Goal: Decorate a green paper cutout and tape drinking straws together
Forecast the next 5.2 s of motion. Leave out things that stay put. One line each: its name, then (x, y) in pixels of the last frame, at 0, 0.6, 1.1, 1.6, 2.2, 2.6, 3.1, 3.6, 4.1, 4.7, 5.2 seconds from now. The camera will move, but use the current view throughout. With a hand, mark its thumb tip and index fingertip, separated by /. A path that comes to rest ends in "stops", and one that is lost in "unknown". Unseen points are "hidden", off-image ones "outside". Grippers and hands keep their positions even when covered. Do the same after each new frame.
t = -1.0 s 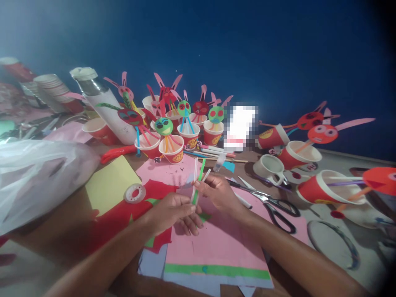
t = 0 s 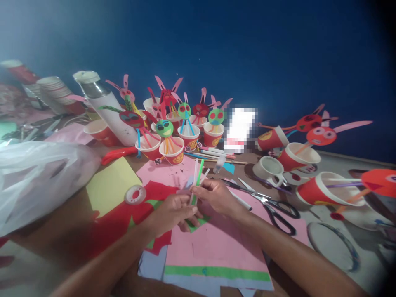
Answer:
bundle of green and white straws: (196, 189) (194, 188) (195, 188) (196, 187) (198, 189) (203, 196) (205, 197) (172, 172) (173, 172) stops
left hand: (202, 206)/(200, 211) (199, 199)/(198, 210) (198, 201)/(197, 213) (198, 203)/(196, 214) (200, 204)/(199, 215) (205, 212)/(203, 222) (206, 214)/(205, 226) (188, 187)/(190, 189) (190, 189)/(196, 186) (190, 189)/(196, 188) (191, 190)/(191, 194)
right hand: (191, 187)/(200, 197) (197, 178)/(201, 192) (205, 172)/(204, 183) (205, 172)/(206, 182) (206, 166)/(201, 173) (202, 173)/(203, 182) (202, 173)/(204, 181) (198, 176)/(198, 185) (185, 194)/(186, 207) (184, 196)/(187, 209) (183, 198)/(189, 211)

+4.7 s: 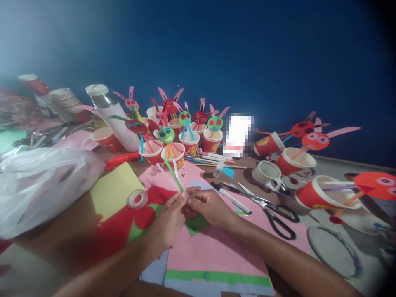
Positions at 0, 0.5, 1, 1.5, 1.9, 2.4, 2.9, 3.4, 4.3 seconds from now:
bundle of green and white straws: (175, 178) (175, 179) (179, 182) (173, 187) (169, 186) (168, 187) (169, 198) (168, 262) (166, 232)
left hand: (191, 192)/(196, 192) (192, 192)/(191, 197) (192, 199)/(191, 200) (184, 191)/(186, 189) (182, 188)/(182, 194) (184, 192)/(179, 206) (185, 211)/(189, 194) (195, 239)/(194, 257) (181, 209)/(183, 221)
right hand: (185, 198)/(188, 211) (184, 201)/(190, 213) (191, 201)/(199, 211) (191, 206)/(202, 214) (190, 191)/(193, 211) (184, 199)/(192, 215) (195, 206)/(203, 218) (201, 247)/(201, 259) (184, 217)/(176, 191)

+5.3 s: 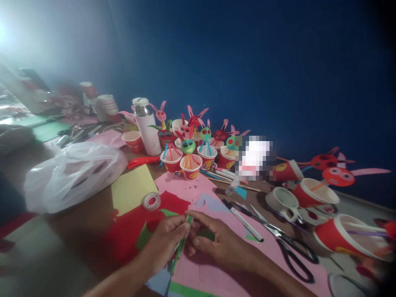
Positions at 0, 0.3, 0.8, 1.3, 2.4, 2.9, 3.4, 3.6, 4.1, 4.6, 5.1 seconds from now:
bundle of green and white straws: (181, 242) (182, 234) (105, 224) (137, 217) (184, 211) (182, 215) (181, 217) (182, 215) stops
roll of clear tape: (151, 201) (151, 201) (150, 201) (178, 198) (200, 202) (198, 204) stops
left hand: (194, 222)/(196, 231) (191, 217)/(193, 221) (108, 205)/(114, 203) (142, 198)/(146, 200) (190, 201)/(199, 197) (188, 203)/(196, 202) (188, 205)/(194, 205) (188, 204)/(194, 205) (186, 200)/(191, 202) (188, 203)/(192, 203) (189, 201)/(196, 198)
right hand: (193, 242)/(184, 214) (195, 242)/(193, 199) (161, 211)/(156, 210) (175, 208)/(174, 207) (206, 211)/(204, 213) (205, 214)/(199, 212) (204, 216)/(197, 209) (204, 214)/(199, 210) (204, 217)/(193, 205) (205, 217)/(197, 208) (202, 213)/(201, 213)

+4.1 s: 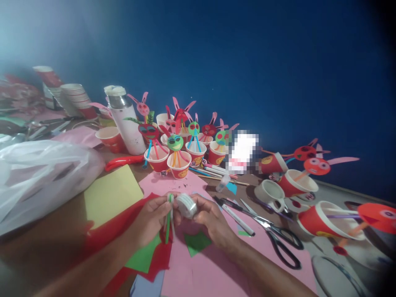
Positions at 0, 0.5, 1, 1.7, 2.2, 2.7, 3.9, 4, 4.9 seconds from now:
left hand: (174, 204)/(179, 205) (176, 208)/(181, 207) (177, 205)/(185, 200) (177, 211)/(185, 216) (175, 211)/(183, 215) (177, 216)/(185, 227) (176, 205)/(184, 205) (178, 212)/(187, 214) (180, 213)/(186, 219)
right hand: (194, 222)/(182, 209) (196, 222)/(187, 213) (192, 217)/(192, 217) (194, 212)/(194, 219) (192, 220)/(192, 218) (189, 221)/(192, 223) (189, 219)/(191, 220) (192, 219)/(193, 221) (190, 216)/(192, 218)

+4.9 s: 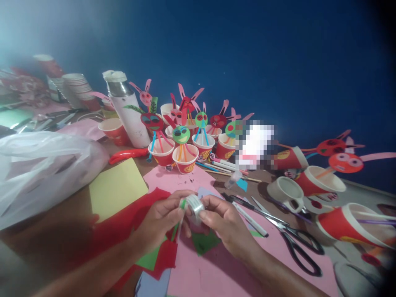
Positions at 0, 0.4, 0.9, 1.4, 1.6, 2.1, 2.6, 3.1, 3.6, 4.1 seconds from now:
bundle of green and white straws: (178, 222) (175, 222) (180, 223) (175, 221) (177, 223) (184, 224) (181, 225) (180, 219) (172, 209) (172, 206)
roll of clear tape: (195, 209) (191, 205) (196, 211) (192, 209) (193, 211) (196, 218) (196, 212) (196, 210) (199, 205) (194, 217)
left hand: (186, 211)/(193, 217) (183, 202)/(186, 209) (189, 215)/(198, 225) (183, 208)/(193, 212) (184, 212)/(194, 215) (189, 221)/(198, 241) (187, 214)/(195, 221) (186, 212)/(191, 224) (178, 199)/(179, 210) (184, 205)/(187, 202)
right hand: (198, 215)/(200, 217) (196, 217)/(194, 215) (202, 214)/(205, 220) (198, 218)/(195, 217) (197, 220)/(202, 220) (202, 220)/(207, 225) (204, 222)/(204, 220) (202, 218)/(202, 218) (207, 209)/(207, 214) (203, 222)/(200, 224)

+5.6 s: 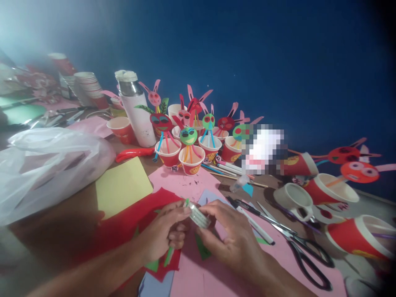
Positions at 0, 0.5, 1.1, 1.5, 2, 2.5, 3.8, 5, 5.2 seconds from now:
roll of clear tape: (198, 216) (203, 222) (201, 220) (204, 229) (206, 234) (205, 233) (204, 229) (204, 221) (202, 217)
left hand: (193, 210)/(184, 215) (198, 220)/(197, 222) (194, 220)/(194, 220) (193, 235)/(197, 232) (193, 235)/(194, 235) (194, 232)/(190, 233) (197, 226)/(189, 230) (197, 223)/(192, 226) (194, 220)/(192, 222)
right hand: (199, 228)/(197, 218) (203, 230)/(195, 220) (204, 234)/(201, 224) (204, 241)/(195, 232) (203, 246)/(198, 238) (203, 245)/(198, 239) (203, 239)/(198, 234) (211, 228)/(202, 221) (213, 225)/(203, 215)

